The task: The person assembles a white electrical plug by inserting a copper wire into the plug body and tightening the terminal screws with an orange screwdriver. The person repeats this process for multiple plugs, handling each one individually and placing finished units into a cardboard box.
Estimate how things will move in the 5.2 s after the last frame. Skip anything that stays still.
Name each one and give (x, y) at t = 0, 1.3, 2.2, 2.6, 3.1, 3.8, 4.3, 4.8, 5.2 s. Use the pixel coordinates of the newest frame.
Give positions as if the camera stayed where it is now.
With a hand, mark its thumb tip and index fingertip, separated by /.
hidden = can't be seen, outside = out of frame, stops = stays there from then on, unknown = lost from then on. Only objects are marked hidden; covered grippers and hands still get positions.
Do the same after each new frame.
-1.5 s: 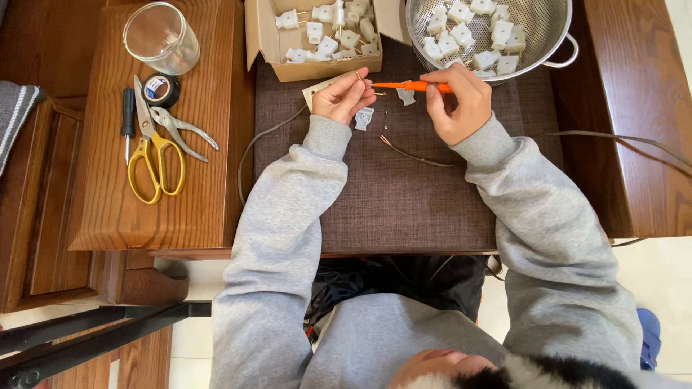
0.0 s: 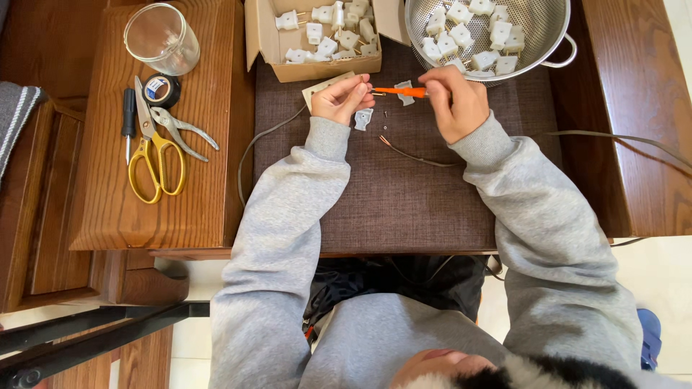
right hand: (433, 81)/(424, 79) (434, 79)/(437, 71) (439, 73)/(438, 77) (435, 83)/(439, 71) (435, 81)/(432, 82) (435, 83)/(433, 86) (436, 83)/(432, 86) (427, 90)/(431, 80) (425, 83)/(430, 85)

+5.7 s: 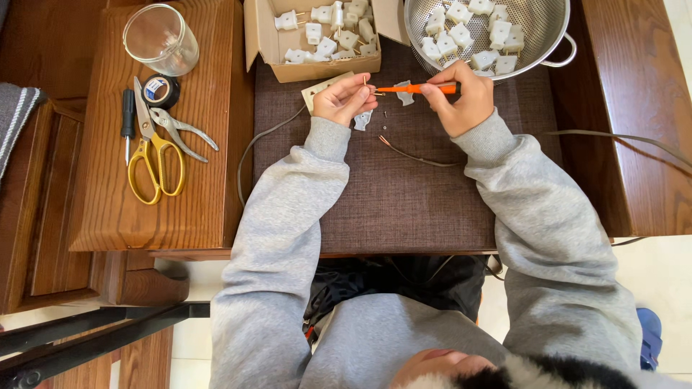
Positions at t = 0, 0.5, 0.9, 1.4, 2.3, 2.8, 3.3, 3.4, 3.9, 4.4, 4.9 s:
orange screwdriver: (415, 89) (414, 74) (424, 81) (452, 92) stops
brass plug pin: (365, 83) (358, 76) (361, 83) (365, 84) (367, 91) (368, 88) (374, 92) (375, 95) (382, 102) hidden hidden
left hand: (368, 91)/(368, 77) (360, 82)/(356, 61) (365, 87)/(363, 72) (370, 91)/(366, 72) (376, 95)/(372, 78) (374, 93)/(371, 77) (371, 95)/(376, 79) (374, 96)/(377, 80) (379, 101)/(385, 90) (393, 111)/(392, 100) (396, 118)/(395, 109)
right hand: (424, 82)/(434, 85) (423, 83)/(422, 75) (428, 89)/(437, 97) (386, 144)/(395, 134) (390, 148)/(393, 140) (394, 127)/(393, 117) (394, 111)/(402, 109) (396, 115)/(399, 105) (394, 115)/(399, 107) (396, 113)/(396, 103) (399, 111)/(395, 107)

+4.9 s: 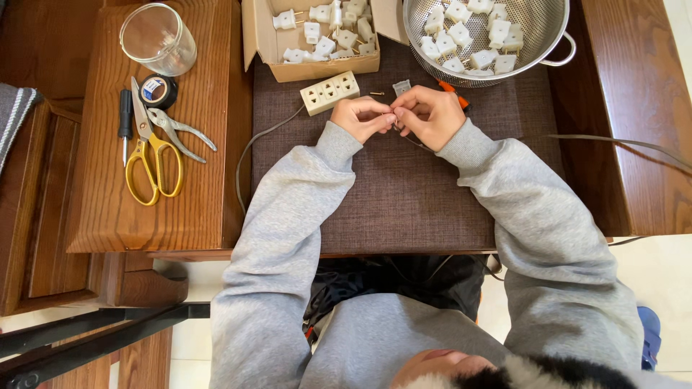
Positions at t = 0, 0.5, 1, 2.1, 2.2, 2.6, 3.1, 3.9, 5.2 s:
right hand: (398, 110)/(394, 106) (407, 96)/(404, 95) (406, 96)/(407, 97) (405, 99)/(408, 102) (406, 100)/(410, 103) (404, 100)/(405, 103) (406, 100)/(410, 102) (407, 103)/(411, 105) (405, 105)/(405, 111)

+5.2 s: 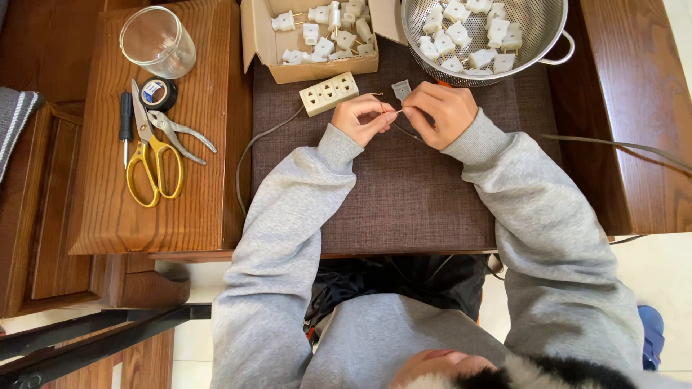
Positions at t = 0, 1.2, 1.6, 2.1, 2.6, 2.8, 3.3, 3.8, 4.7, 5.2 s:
gray cable with stripped copper ends: (562, 137) (561, 127) (561, 120) stops

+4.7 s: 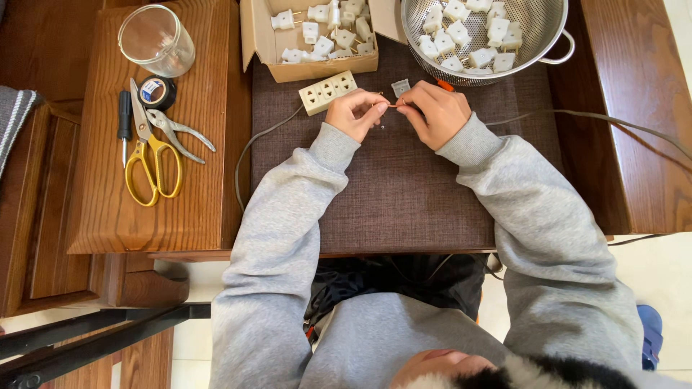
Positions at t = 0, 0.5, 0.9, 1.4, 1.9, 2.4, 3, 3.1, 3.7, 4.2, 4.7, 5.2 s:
brass plug pin: hidden hidden (369, 102) (374, 106) hidden hidden (385, 112) (385, 111) (370, 91) (380, 101) stops
left hand: (385, 104)/(387, 103) (384, 103)/(385, 102) (385, 104)/(383, 90) (392, 110)/(386, 92) (392, 113)/(388, 96) (398, 122)/(392, 103) (394, 120)/(388, 93) (394, 118)/(387, 94) (372, 95)/(370, 81) (382, 104)/(382, 94) (387, 107)/(384, 96) (390, 109)/(387, 96)

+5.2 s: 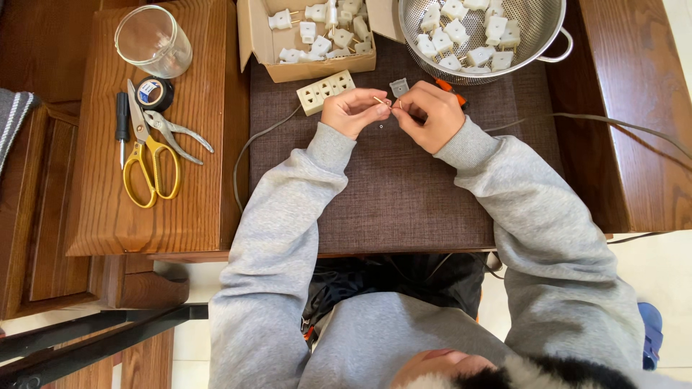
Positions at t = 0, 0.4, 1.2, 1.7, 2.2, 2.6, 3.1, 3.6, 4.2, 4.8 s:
orange screwdriver: (447, 88) (447, 88) (447, 88) (446, 87) (445, 86) (417, 84) (437, 73) (426, 79) stops
brass plug pin: (381, 102) (378, 100) (380, 102) (375, 94) (365, 86) (357, 80) (363, 84) (367, 85) stops
gray cable with stripped copper ends: (560, 115) (560, 118) (562, 125) (560, 128) (558, 134) (554, 137) (556, 130) stops
left hand: (388, 108)/(385, 95) (385, 105)/(387, 96) (386, 107)/(391, 105) (381, 102)/(385, 96) (372, 94)/(374, 86) (363, 87)/(366, 80) (369, 93)/(373, 85) (372, 93)/(378, 89) stops
right hand: (396, 109)/(399, 111) (398, 105)/(408, 92) (392, 115)/(409, 111) (421, 94)/(424, 85) (455, 97)/(455, 103) (430, 96)/(431, 89) (469, 54)/(465, 58) (448, 64)/(449, 71) (457, 64)/(454, 72) (455, 66)/(453, 74)

